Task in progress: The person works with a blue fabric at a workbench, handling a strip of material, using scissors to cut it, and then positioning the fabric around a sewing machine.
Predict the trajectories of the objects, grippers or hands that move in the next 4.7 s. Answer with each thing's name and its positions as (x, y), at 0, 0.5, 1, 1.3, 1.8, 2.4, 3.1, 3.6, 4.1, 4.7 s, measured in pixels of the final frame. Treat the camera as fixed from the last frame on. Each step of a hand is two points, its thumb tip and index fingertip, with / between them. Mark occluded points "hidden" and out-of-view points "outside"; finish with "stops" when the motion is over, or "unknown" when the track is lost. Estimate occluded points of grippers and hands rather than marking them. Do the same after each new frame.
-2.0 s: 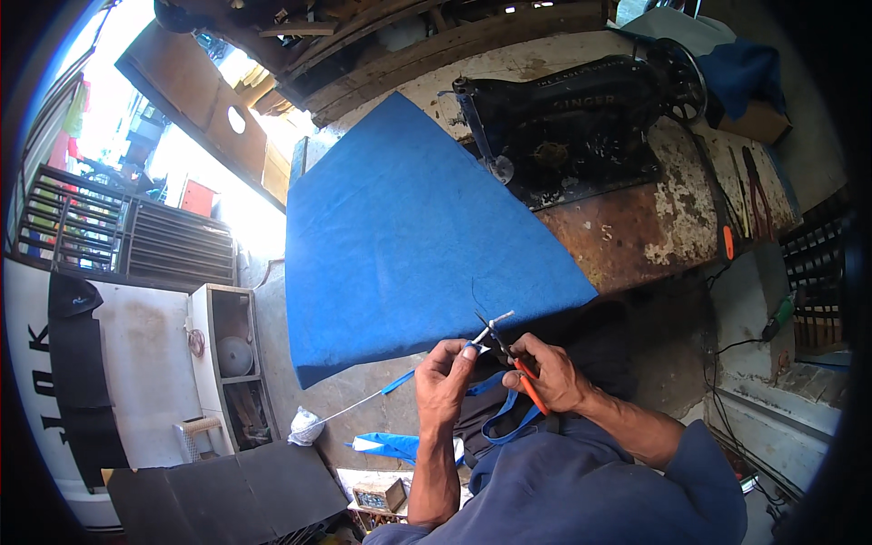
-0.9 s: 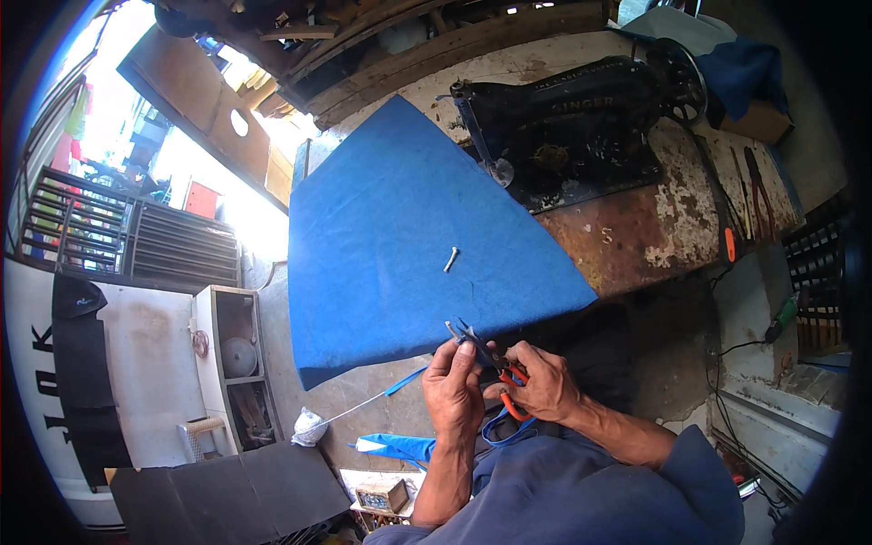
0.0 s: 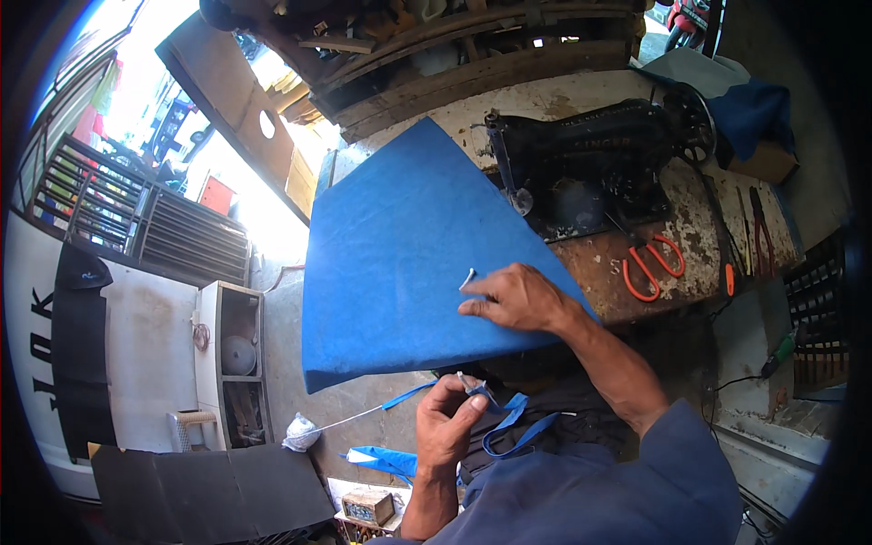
blue fabric piping strip: (512, 413) (519, 310) (528, 254) (496, 265) (506, 242) (514, 231) (518, 242) (518, 243) (523, 234) (526, 260)
left hand: (480, 400)/(474, 387) (424, 219)/(409, 210) (485, 289)/(467, 256) (479, 277)/(464, 261) (456, 167)/(440, 164) (459, 154)/(457, 146) (478, 180)/(474, 166) (478, 174)/(476, 165) (481, 168)/(475, 158) (489, 190)/(473, 165)
right hand: (475, 302)/(475, 271) (536, 333)/(521, 337) (533, 264)/(514, 247) (503, 271)/(497, 266) (511, 256)/(510, 245) (528, 266)/(519, 256) (545, 311)/(535, 298) (543, 308)/(531, 298) (552, 302)/(539, 288) (542, 356)/(540, 342)

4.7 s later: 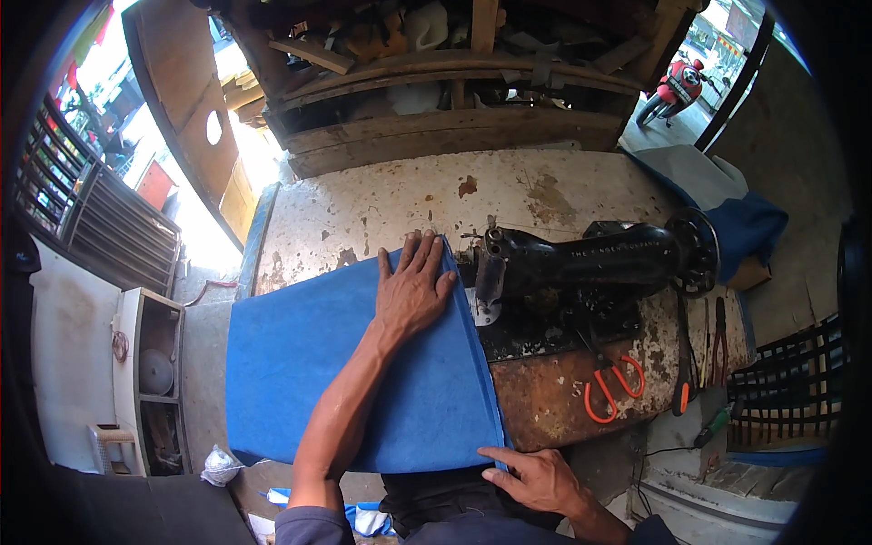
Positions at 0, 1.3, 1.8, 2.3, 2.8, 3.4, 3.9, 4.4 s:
blue fabric piping strip: (482, 368) (491, 424) (491, 422) (491, 423) (491, 419) (491, 422) (489, 419) (487, 414)
large blue fabric panel: (361, 368) (361, 395) (363, 394) (363, 392) (364, 388) stops
left hand: (449, 275)/(435, 239) (485, 361)/(479, 319) (487, 361)/(480, 319) (486, 358)/(481, 317) (485, 355)/(482, 319) (486, 368)/(485, 331) (486, 355)/(485, 318) (476, 350)/(486, 322)
right hand: (492, 470)/(488, 451) (502, 259)/(497, 237) (495, 259)/(487, 245) (495, 265)/(488, 251) (496, 258)/(483, 248) (497, 252)/(481, 242) (497, 257)/(484, 245) (509, 297)/(502, 279)

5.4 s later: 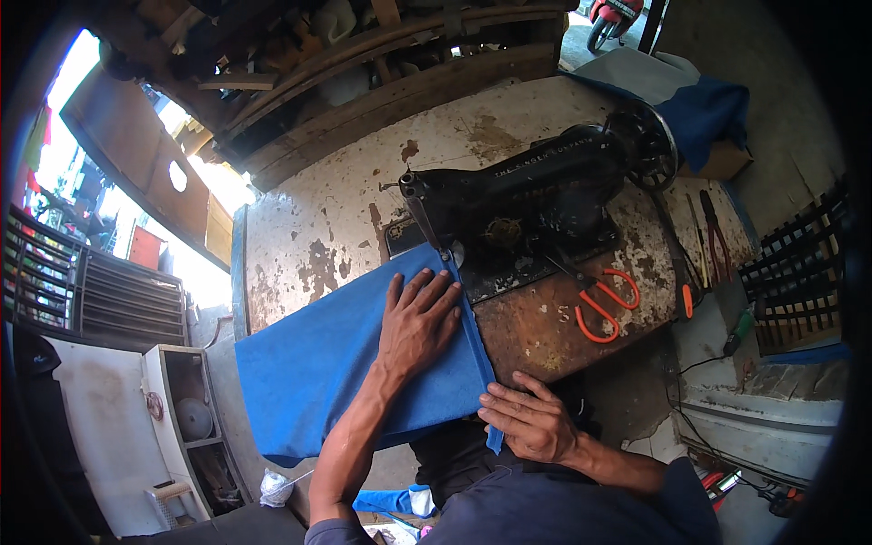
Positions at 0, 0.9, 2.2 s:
large blue fabric panel: (361, 361) (357, 349) (370, 343)
left hand: (454, 312)/(455, 284) (467, 315)/(457, 275) (465, 351)/(469, 320)
right hand: (503, 423)/(486, 411) (504, 408)/(488, 395) (510, 408)/(495, 394)

